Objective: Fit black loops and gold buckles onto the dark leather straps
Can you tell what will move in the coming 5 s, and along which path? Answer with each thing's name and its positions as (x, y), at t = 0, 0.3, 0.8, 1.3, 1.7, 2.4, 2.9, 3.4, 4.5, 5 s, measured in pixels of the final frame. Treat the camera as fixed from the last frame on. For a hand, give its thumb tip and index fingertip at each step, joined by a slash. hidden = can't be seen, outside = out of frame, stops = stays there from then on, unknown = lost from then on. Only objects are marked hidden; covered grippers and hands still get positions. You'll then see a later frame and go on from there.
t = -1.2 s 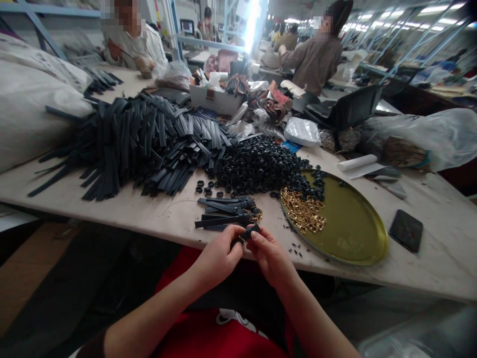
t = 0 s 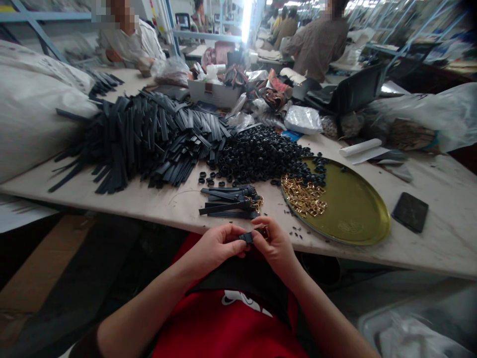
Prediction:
dark leather strap with gold buckle: (245, 239) (246, 245) (243, 245) (240, 247) (240, 261) (244, 268) hidden hidden hidden hidden
bundle of buckled dark straps: (230, 201) (230, 201) (230, 201) (230, 201) (230, 201) (230, 201) (234, 201) (234, 205) (200, 205) outside
left hand: (248, 245)/(250, 238) (247, 249)/(251, 241) (244, 250)/(250, 242) (237, 247)/(246, 236) (236, 264)/(232, 275) (240, 274)/(241, 281) (228, 216)/(230, 189) (223, 209)/(234, 188) (186, 217)/(189, 216) outside
right hand: (251, 233)/(253, 224) (252, 240)/(250, 240) (246, 244)/(249, 244) (244, 247)/(242, 247) (248, 259)/(242, 253) (247, 272)/(237, 261) (243, 200)/(249, 186) (246, 198)/(247, 187) unknown

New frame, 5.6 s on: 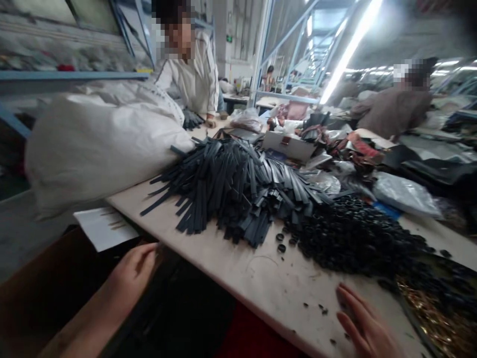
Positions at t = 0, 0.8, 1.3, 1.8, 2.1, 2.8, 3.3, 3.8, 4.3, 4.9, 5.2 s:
dark leather strap: hidden (286, 209) outside (341, 356) (339, 333) (381, 343) outside outside outside (362, 317) (354, 309)
small black loop: (396, 284) (396, 284) (396, 284) (389, 280) (377, 286) (403, 330) (409, 354) (393, 355) outside hidden hidden
handful of black loops: hidden hidden hidden hidden hidden hidden hidden hidden hidden outside (439, 275)
left hand: (151, 255)/(155, 248) (280, 223)/(273, 225) outside (351, 328)/(348, 328) (353, 323)/(351, 312) (394, 344)/outside outside outside outside (383, 329)/(361, 330) (372, 317)/(350, 319)
right hand: (341, 315)/(338, 291) (360, 310)/(351, 291) (398, 344)/(377, 343) (391, 283)/(390, 272) (385, 292)/(376, 285) (429, 342)/(401, 321) outside/(416, 356) outside/(389, 342) outside/(389, 353) (431, 309)/(414, 298) (411, 274)/(403, 264)

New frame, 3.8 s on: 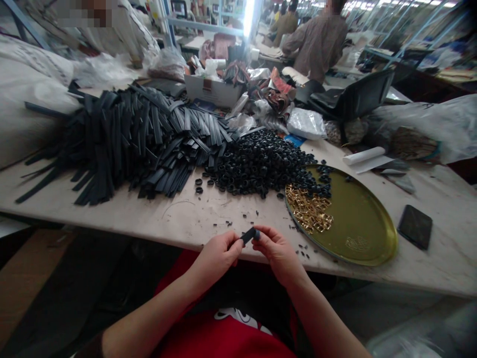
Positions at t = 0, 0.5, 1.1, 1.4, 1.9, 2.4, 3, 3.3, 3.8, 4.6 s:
dark leather strap: (240, 242) (238, 249) (240, 220) (239, 218) (240, 219) (239, 218) (239, 219) (237, 221) stops
small black loop: (256, 235) (249, 245) hidden hidden hidden hidden hidden hidden hidden hidden
handful of black loops: hidden hidden (315, 175) (300, 177) (317, 192) (304, 191) (292, 185) (294, 194) (305, 203) (305, 203)
left hand: (242, 242)/(239, 254) (247, 248)/(242, 260) (248, 221)/(243, 229) (245, 217)/(239, 225) (245, 218)/(238, 226) (241, 218)/(236, 225) (243, 220)/(237, 226) stops
right hand: (256, 233)/(254, 228) (254, 243)/(250, 234) (286, 200)/(282, 197) (288, 183)/(287, 179) (315, 202)/(311, 193) (306, 194)/(303, 187) (284, 185)/(286, 178) (293, 200)/(290, 188) (319, 188)/(314, 187) (295, 185)/(297, 186)

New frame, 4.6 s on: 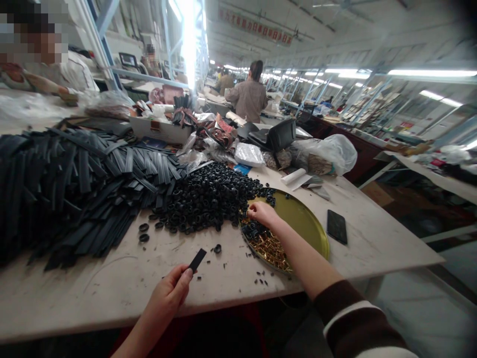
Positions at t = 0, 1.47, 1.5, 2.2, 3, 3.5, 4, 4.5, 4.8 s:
dark leather strap: (190, 270) (191, 301) (191, 302) (195, 303) (200, 307) (198, 316) (197, 305) (196, 311) (196, 321)
gold buckle: (249, 210) (205, 284) (206, 285) (192, 302) (195, 304) (199, 317) (200, 307) (198, 308) (208, 305)
left hand: (194, 271)/(193, 276) (194, 302)/(197, 316) (195, 302)/(198, 315) (195, 307)/(194, 316) (199, 310)/(197, 319) (201, 317)/(197, 327) (199, 307)/(199, 318) (198, 314)/(201, 314) (192, 328)/(195, 332)
right hand: (249, 213)/(251, 213) (206, 281)/(208, 276) (206, 283)/(206, 278) (200, 296)/(203, 302) (206, 301)/(208, 302) (204, 305)/(205, 313) (205, 292)/(205, 300) (203, 305)/(204, 298) (208, 314)/(211, 294)

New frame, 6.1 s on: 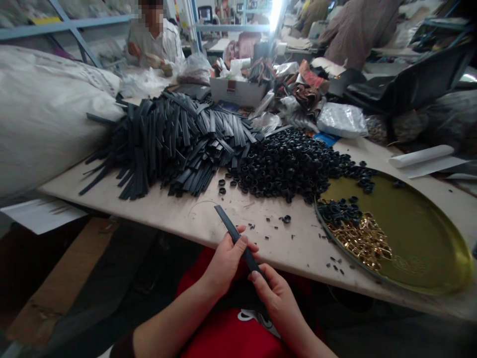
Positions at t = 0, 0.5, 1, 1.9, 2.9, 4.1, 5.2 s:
dark leather strap: (240, 244) (235, 253) (256, 257) (259, 246) (270, 268) (267, 241) (267, 245)
small black loop: (287, 219) (287, 219) (287, 219) (287, 219) (287, 219) (295, 226) (279, 249)
gold buckle: (296, 277) (286, 286) (285, 251) (276, 234) (264, 264) (258, 242) (269, 245)
left hand: (249, 234)/(246, 228) (248, 235)/(250, 245) (266, 259)/(264, 271) (259, 246)/(257, 261) (270, 270)/(265, 282) (271, 240)/(268, 247) (269, 249)/(271, 243)
right hand: (252, 272)/(251, 282) (277, 262)/(271, 264) (286, 249)/(282, 235) (279, 231)/(274, 224) (274, 270)/(275, 273) (295, 230)/(293, 229) (290, 242)/(275, 246)

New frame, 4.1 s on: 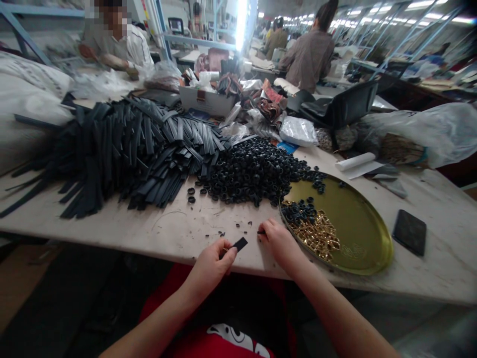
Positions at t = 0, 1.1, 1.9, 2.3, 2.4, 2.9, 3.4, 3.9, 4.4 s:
dark leather strap: (233, 250) (231, 255) (227, 264) (228, 281) (230, 284) (233, 276) (234, 270) (239, 278) (225, 242)
small black loop: (261, 231) (241, 257) (235, 261) (234, 282) (236, 285) (235, 276) hidden hidden hidden
gold buckle: (224, 253) (233, 254) (248, 250) (245, 269) hidden hidden hidden hidden hidden
left hand: (236, 248)/(234, 256) (233, 259)/(235, 252) (237, 266)/(236, 265) (235, 288)/(239, 281) (236, 294)/(240, 285) (240, 288)/(241, 280) (235, 274)/(241, 272) (239, 290)/(245, 283) (224, 230)/(218, 233)
right hand: (261, 235)/(259, 235) (250, 249)/(239, 255) (236, 249)/(247, 253) (236, 276)/(242, 269) (238, 280)/(243, 274) (239, 277)/(238, 275) (241, 271)/(239, 268) (245, 283)/(236, 272) (237, 239)/(237, 240)

